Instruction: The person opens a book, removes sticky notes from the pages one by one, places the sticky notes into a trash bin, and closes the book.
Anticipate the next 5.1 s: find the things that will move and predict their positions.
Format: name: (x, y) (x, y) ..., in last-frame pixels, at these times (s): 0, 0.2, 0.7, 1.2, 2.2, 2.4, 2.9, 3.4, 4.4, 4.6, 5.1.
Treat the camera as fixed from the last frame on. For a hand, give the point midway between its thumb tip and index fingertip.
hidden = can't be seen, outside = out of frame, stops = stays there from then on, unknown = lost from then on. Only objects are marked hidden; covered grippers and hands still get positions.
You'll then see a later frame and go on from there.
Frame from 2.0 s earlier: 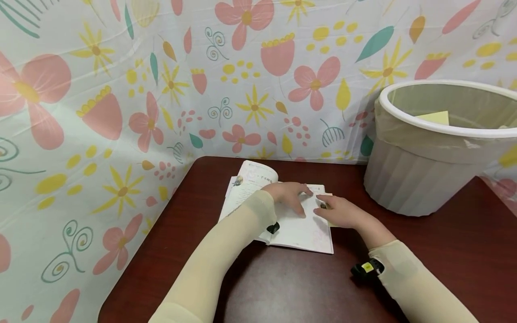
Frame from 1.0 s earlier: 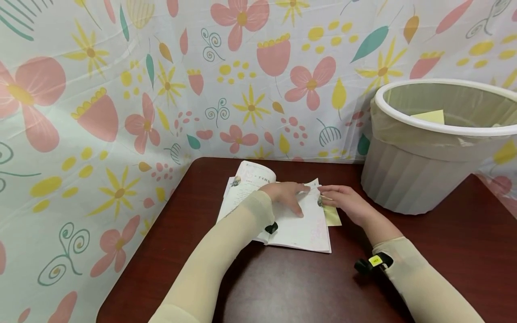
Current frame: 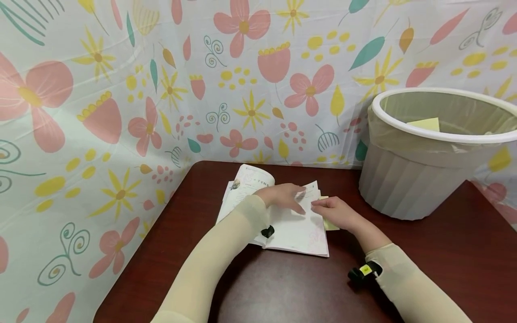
left hand: (315, 200) (311, 194) (293, 201) (283, 216) (290, 219) (291, 216) (272, 203) (256, 199) (243, 199) stops
right hand: (319, 206) (320, 206) (319, 206) (320, 205) (329, 193) (329, 190) (321, 179) (310, 169) (274, 195) (269, 206) (266, 224)

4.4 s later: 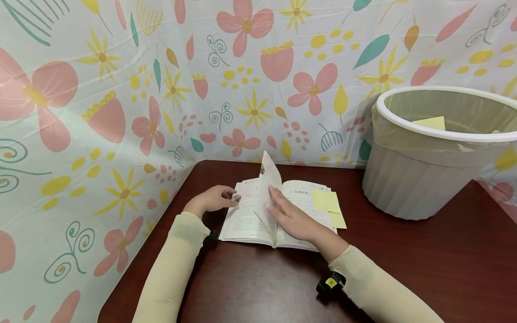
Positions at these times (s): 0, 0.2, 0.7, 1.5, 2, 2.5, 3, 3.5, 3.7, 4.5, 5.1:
left hand: (246, 198) (242, 196) (245, 197) (274, 195) (300, 189) (316, 193) (321, 205) (321, 208) stops
right hand: (277, 195) (272, 206) (268, 223) (303, 205) (320, 199) (329, 199) (337, 198) (337, 198) (339, 198) (336, 201) (336, 204)

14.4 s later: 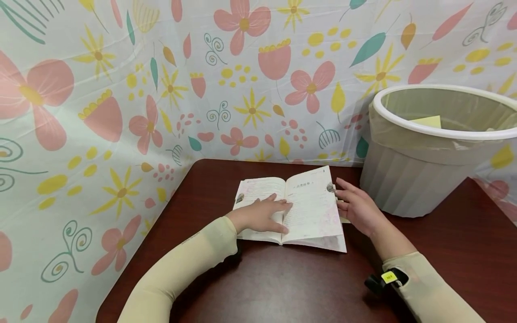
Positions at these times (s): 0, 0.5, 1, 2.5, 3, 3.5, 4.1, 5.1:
left hand: (299, 217) (297, 206) (294, 191) (248, 208) (248, 211) (257, 207) (290, 192) (331, 208)
right hand: (344, 183) (327, 170) (300, 177) (275, 228) (280, 225) (304, 210) (325, 205) (343, 208)

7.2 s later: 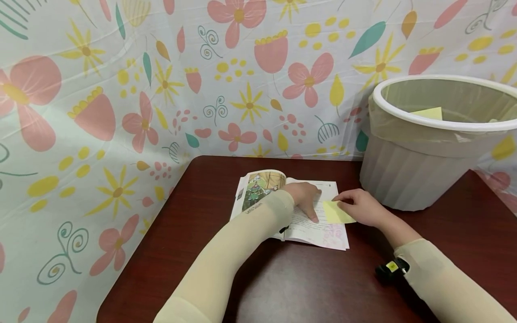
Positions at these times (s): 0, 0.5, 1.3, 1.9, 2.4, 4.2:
yellow sticky note: (339, 212) (340, 214) (339, 218) (338, 221) (352, 215) hidden
right hand: (344, 203) (346, 206) (351, 213) (354, 221) (363, 206) unknown

